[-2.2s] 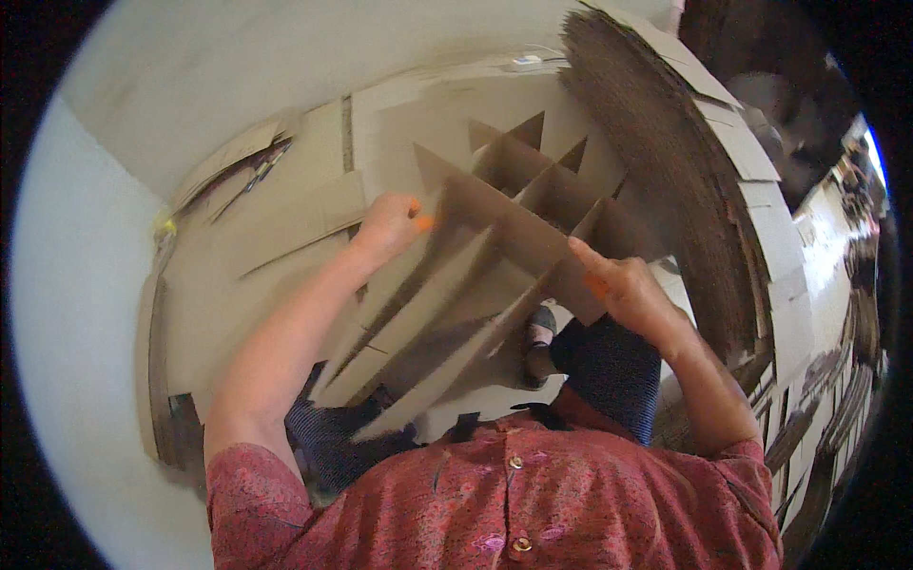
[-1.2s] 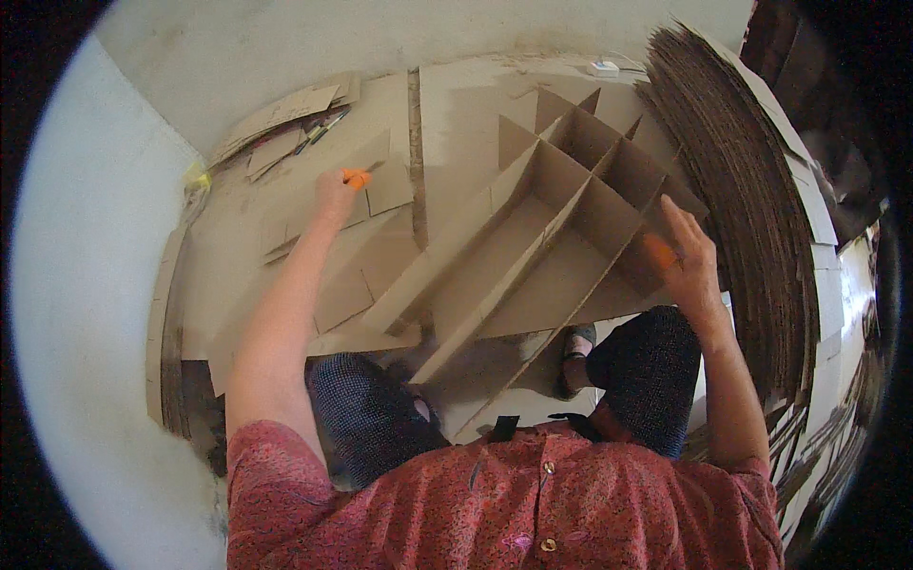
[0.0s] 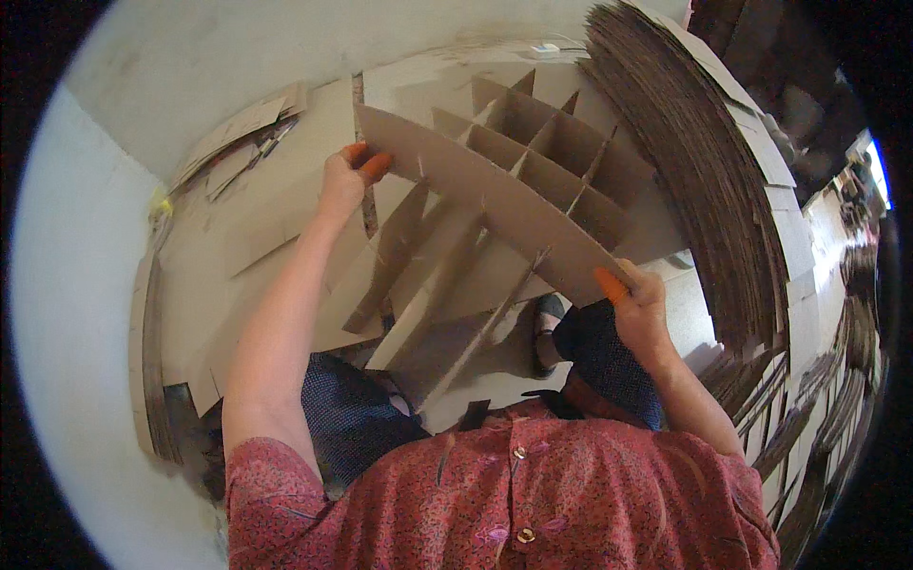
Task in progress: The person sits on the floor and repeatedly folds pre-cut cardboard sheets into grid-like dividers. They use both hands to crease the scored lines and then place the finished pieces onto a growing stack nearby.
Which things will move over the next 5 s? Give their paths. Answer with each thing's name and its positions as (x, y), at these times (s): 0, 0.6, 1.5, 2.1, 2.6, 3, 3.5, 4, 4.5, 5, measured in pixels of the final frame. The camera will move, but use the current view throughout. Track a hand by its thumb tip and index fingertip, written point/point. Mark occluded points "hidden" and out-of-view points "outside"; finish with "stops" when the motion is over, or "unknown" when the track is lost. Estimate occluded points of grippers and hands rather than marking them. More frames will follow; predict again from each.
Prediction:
cardboard grid divider: (521, 214) (500, 216) (515, 223) (513, 191) (532, 148) (532, 148) (532, 148) (509, 209) (512, 208) (525, 208)
short slotted cardboard strip: (492, 199) (484, 216) (493, 248) (504, 194) hidden hidden hidden hidden hidden hidden
short slotted cardboard strip: (282, 228) (282, 228) (282, 228) (287, 216) (412, 192) (451, 229) (454, 247) (440, 272) (461, 283) hidden
left hand: (391, 161)/(386, 158) (400, 219)/(396, 197) (458, 260)/(445, 256) (335, 206)/(331, 200) (425, 254)/(454, 220) (350, 158)/(346, 140) (355, 183)/(357, 177) (364, 238)/(356, 208) (382, 244)/(374, 211) (417, 289)/(423, 250)
right hand: (597, 277)/(591, 268) (595, 288)/(574, 237) (590, 297)/(561, 254) (594, 246)/(574, 212) (546, 203)/(527, 195) (594, 303)/(592, 291) (573, 326)/(568, 321) (555, 324)/(565, 254) (548, 320)/(522, 274) (529, 261)/(570, 221)

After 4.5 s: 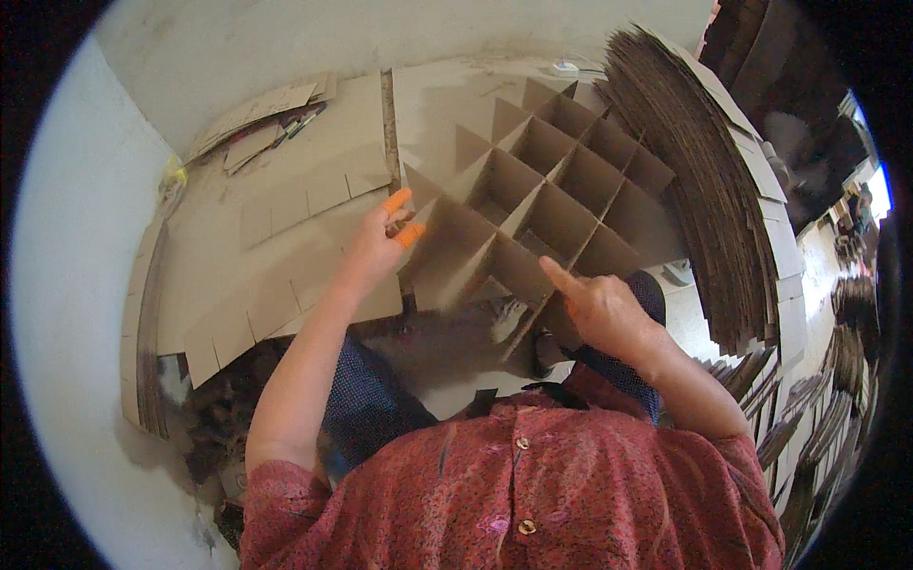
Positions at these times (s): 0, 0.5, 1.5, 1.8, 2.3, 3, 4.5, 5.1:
cardboard grid divider: (542, 199) (553, 201) (746, 147) (752, 149) hidden hidden hidden hidden
short slotted cardboard strip: (311, 192) (311, 192) (311, 192) (311, 192) (311, 192) (316, 177) (509, 203) (591, 188)
long slotted cardboard strip: (278, 292) (278, 292) (278, 292) (278, 292) (278, 292) (278, 292) (325, 296) (391, 363)
left hand: (415, 225)/(408, 194) (450, 266)/(452, 235) (521, 361)/(523, 347) (524, 368)/(527, 354) (421, 245)/(417, 223) (378, 168)/(376, 164) (378, 321)/(373, 285) (458, 275)/(445, 269)
right hand: (566, 305)/(546, 260) (551, 251)/(585, 222) (742, 200)/(746, 175) (741, 210)/(751, 181) (652, 290)/(662, 246) (537, 351)/(533, 329) (582, 286)/(571, 282) (567, 285)/(563, 277)

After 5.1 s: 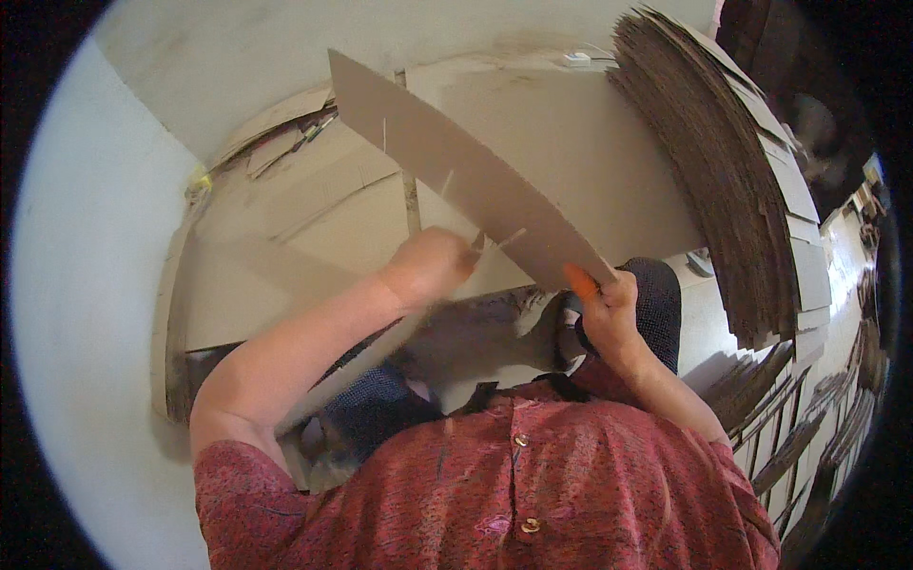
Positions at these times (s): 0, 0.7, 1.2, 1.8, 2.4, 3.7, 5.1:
short slotted cardboard strip: (464, 171) (475, 233) (452, 242) (479, 220) (488, 203) (475, 202) (500, 223)
long slotted cardboard strip: (378, 349) (430, 370) (452, 375) (466, 372) (487, 355) (470, 374) (452, 368)
bundle of long cardboard strips: (171, 321) (171, 321) (171, 321) (159, 337) (166, 340) (221, 355) (216, 304)
left hand: (465, 268)/(453, 262) (500, 295)/(486, 297) (440, 278)/(447, 275) (194, 423)/(206, 426) (181, 428)/(196, 425) (259, 439)/(283, 422) (251, 377)/(206, 343)
right hand: (571, 275)/(566, 267) (575, 285)/(574, 284) (567, 276)/(562, 273) (587, 258)/(585, 259) (603, 250)/(601, 243) (589, 263)/(588, 267) (597, 284)/(596, 284)

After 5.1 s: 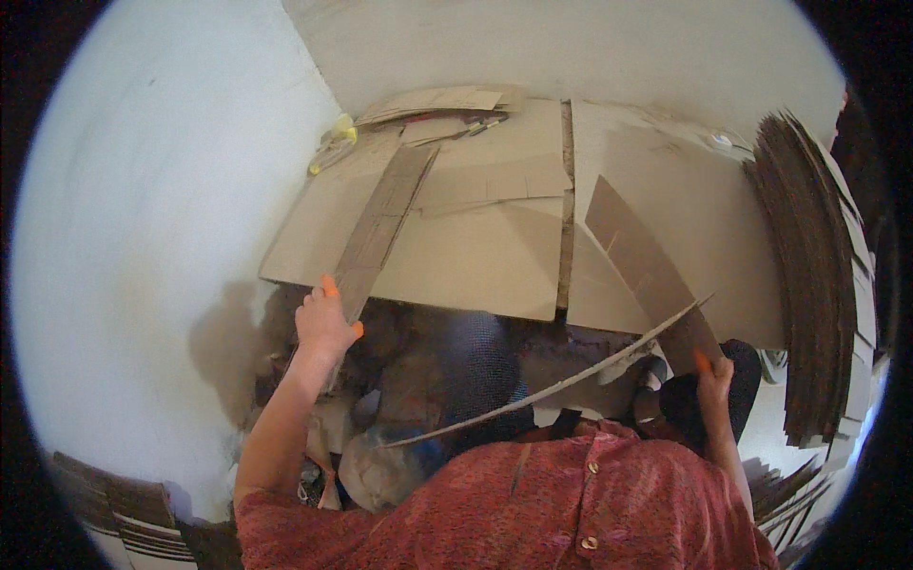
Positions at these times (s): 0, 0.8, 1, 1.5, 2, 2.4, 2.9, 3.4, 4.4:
short slotted cardboard strip: (649, 271) (647, 271) (645, 263) (648, 262) (644, 251) (642, 248) (634, 218) (653, 242) (636, 265)
long slotted cardboard strip: (564, 385) (554, 377) (548, 379) (550, 377) (570, 378) (567, 393) (585, 381) (596, 384) (569, 394)
bundle of long cardboard strips: (374, 242) (396, 278) (385, 307) (415, 263) (445, 234) (466, 231) stops
long slotted cardboard strip: hidden hidden hidden hidden hidden (407, 234) (521, 327) (565, 342) (575, 345)
left hand: (356, 326)/(324, 277) (340, 398)/(310, 352) (349, 401)/(333, 359) (367, 341)/(369, 305) (427, 272)/(409, 240) (434, 211)/(426, 210) (588, 260)/(578, 256) (618, 279)/(612, 279) (445, 232)/(425, 221)
right hand: (698, 353)/(696, 353) (692, 345)/(692, 343) (694, 343)/(697, 325) (696, 339)/(703, 317) (680, 292)/(682, 271) (688, 311)/(681, 281) (694, 307)/(689, 263) (705, 310)/(697, 272) (681, 307)/(671, 278)

